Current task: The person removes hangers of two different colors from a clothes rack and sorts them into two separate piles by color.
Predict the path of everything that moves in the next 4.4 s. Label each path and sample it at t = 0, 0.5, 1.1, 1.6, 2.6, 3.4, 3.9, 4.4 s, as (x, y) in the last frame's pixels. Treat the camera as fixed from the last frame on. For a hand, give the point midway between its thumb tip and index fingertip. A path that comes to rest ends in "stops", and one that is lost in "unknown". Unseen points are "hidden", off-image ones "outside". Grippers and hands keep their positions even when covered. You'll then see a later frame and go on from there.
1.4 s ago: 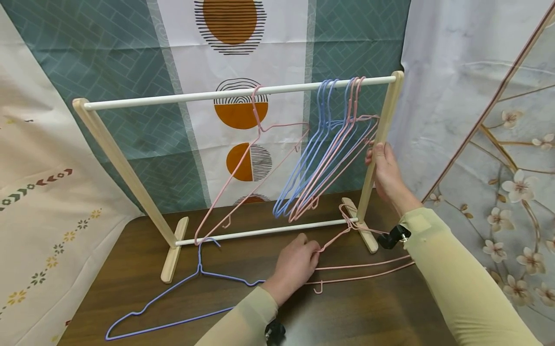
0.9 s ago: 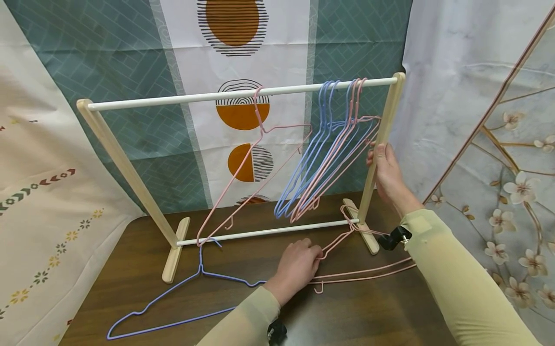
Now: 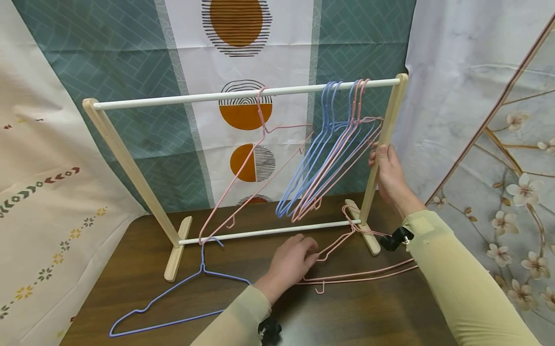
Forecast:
left hand: (314, 253) (293, 240) (265, 234) (235, 236) (199, 215) (216, 221) stops

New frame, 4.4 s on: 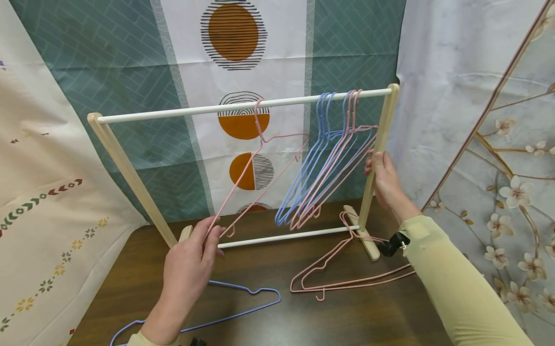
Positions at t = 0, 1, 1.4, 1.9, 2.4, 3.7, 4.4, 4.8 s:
pink wire hanger: (260, 171) (263, 173) (258, 169) (250, 164) (243, 167) (237, 202) (261, 224) (281, 232)
left hand: (217, 226) (211, 220) (206, 217) (193, 215) (180, 220) (161, 240) (194, 249) (217, 252)

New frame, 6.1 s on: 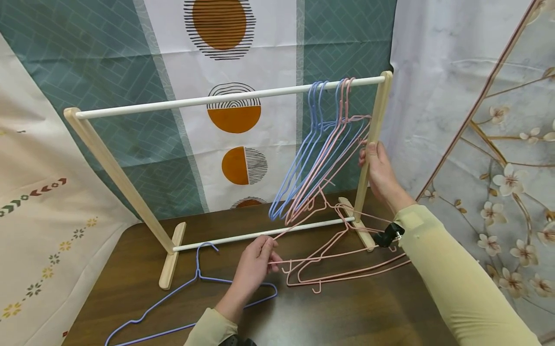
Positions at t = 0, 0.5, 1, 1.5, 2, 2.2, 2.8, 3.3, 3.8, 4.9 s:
pink wire hanger: (330, 230) (344, 234) (349, 239) (349, 242) (350, 245) (350, 247) (350, 250) stops
left hand: (274, 244) (294, 248) (305, 251) (306, 254) (300, 255) (299, 256) (300, 264) (282, 235) (262, 209) (282, 190)

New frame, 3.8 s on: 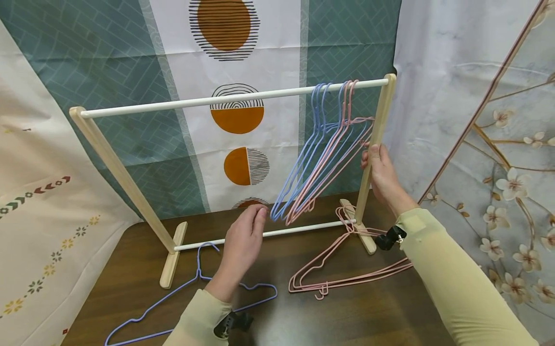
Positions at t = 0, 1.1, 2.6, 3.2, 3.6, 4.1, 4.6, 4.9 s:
blue wire hanger: (307, 158) (307, 158) (306, 146) (284, 142) (263, 144) (241, 156) (229, 170) (213, 176)
left hand: (264, 210) (285, 191) (271, 178) (243, 177) (219, 184) (195, 193) (176, 203) (162, 209)

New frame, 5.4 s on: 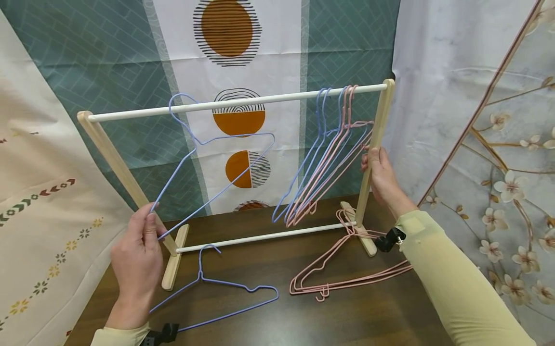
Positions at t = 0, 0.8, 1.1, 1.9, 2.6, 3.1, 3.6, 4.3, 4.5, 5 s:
blue wire hanger: (203, 174) (187, 181) (185, 196) (200, 233) (206, 264) (205, 277) (204, 286) (204, 292) (204, 294) (204, 297)
left hand: (150, 210) (126, 220) (119, 232) (128, 255) (137, 280) (141, 292) (140, 300) (142, 305) (142, 307) (143, 311)

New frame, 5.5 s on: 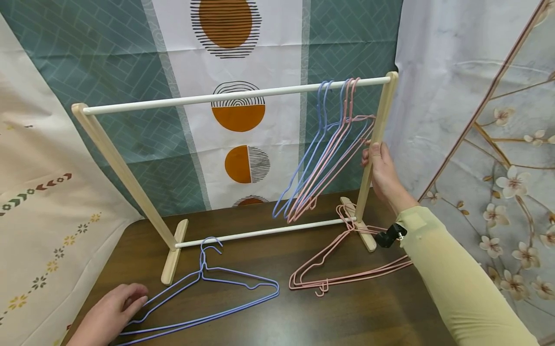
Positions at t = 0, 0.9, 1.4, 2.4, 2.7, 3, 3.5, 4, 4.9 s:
left hand: (145, 298) (189, 244) (215, 223) (262, 199) (273, 196) (283, 193) (287, 192) (288, 192) (282, 184)

